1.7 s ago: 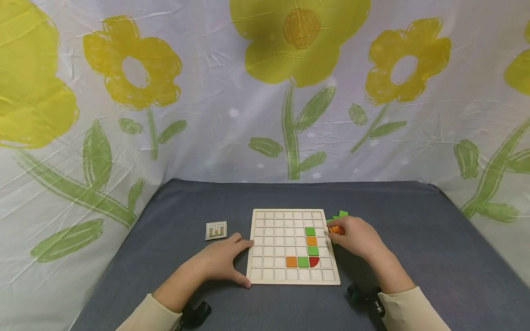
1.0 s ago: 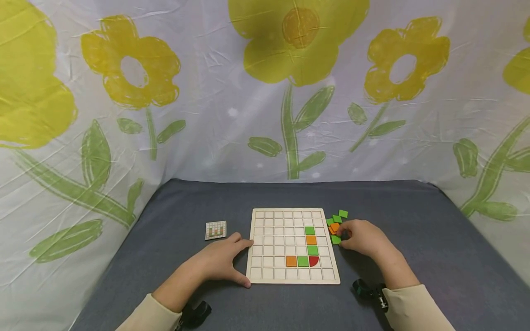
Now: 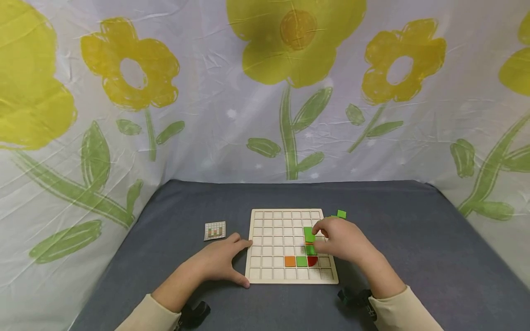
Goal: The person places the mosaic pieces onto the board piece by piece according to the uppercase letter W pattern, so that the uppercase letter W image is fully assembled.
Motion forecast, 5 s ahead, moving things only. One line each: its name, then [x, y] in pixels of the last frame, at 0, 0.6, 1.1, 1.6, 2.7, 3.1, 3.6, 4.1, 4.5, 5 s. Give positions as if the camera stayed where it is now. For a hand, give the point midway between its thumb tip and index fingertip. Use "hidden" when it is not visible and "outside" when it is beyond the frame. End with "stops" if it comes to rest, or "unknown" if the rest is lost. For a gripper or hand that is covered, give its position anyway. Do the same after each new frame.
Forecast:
green square tile: [310, 238] [290, 250] stops
orange square tile: [333, 228] [333, 228] [333, 228] [333, 228] [333, 228] [333, 227] [333, 227] [332, 225] [312, 231] [297, 234]
right hand: [309, 238] [286, 249] [292, 239] [321, 223] [328, 227] [326, 225] [324, 226] [322, 227] [308, 229] [294, 233]

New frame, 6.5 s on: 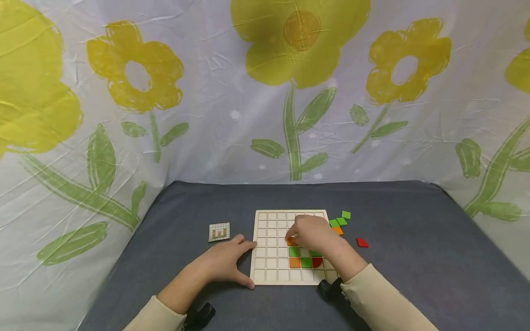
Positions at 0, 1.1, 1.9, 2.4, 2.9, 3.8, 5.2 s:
green square tile: [346, 214] [346, 214] [346, 214] [345, 216] [346, 215] [297, 241] [283, 261]
right hand: [282, 240] [286, 239] [331, 211] [340, 217] [341, 216] [295, 240] [275, 261]

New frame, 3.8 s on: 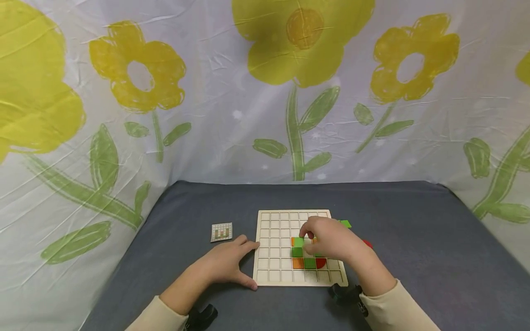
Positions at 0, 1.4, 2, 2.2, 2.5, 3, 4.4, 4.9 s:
green square tile: [299, 242] [286, 262] stops
right hand: [297, 241] [278, 262] [283, 251] [296, 237] [320, 223] [340, 223] [348, 225] [358, 239]

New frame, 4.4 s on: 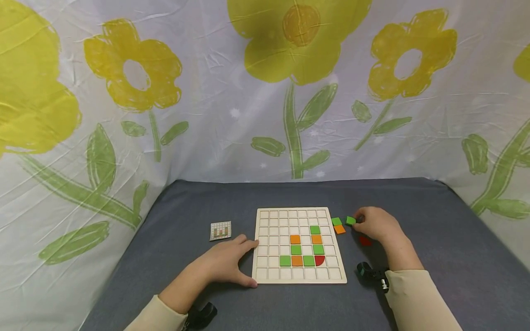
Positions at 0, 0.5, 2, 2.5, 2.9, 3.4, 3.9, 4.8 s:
red quarter-circle tile: [364, 241] [364, 240] [362, 229] [327, 220] [298, 229] [272, 253] [273, 260] [274, 260]
right hand: [346, 222] [356, 237] [353, 227] [322, 217] [295, 224] [270, 248] [270, 255] [274, 248]

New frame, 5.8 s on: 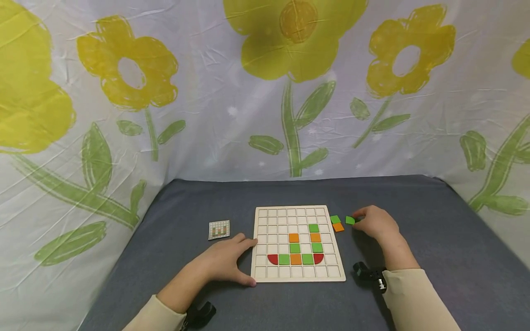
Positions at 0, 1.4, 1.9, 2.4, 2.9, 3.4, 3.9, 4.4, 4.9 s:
green square tile: [350, 220] [325, 210] [302, 218] [277, 236] [272, 249] stops
right hand: [345, 220] [321, 212] [299, 219] [276, 236] [270, 248] [270, 246] [271, 242] [293, 222] [323, 215]

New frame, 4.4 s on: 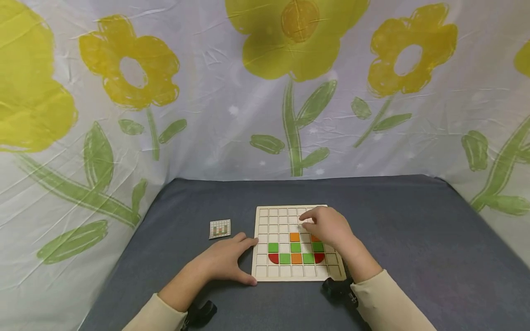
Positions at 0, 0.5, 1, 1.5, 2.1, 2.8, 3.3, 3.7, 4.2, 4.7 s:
orange square tile: [339, 227] [339, 227] [339, 227] [338, 227] [340, 220] [305, 213] [281, 221] [275, 235] stops
right hand: [294, 222] [324, 215] [334, 227] [332, 226] [334, 221] [302, 216] [278, 223] [271, 235] [272, 237] [276, 233]

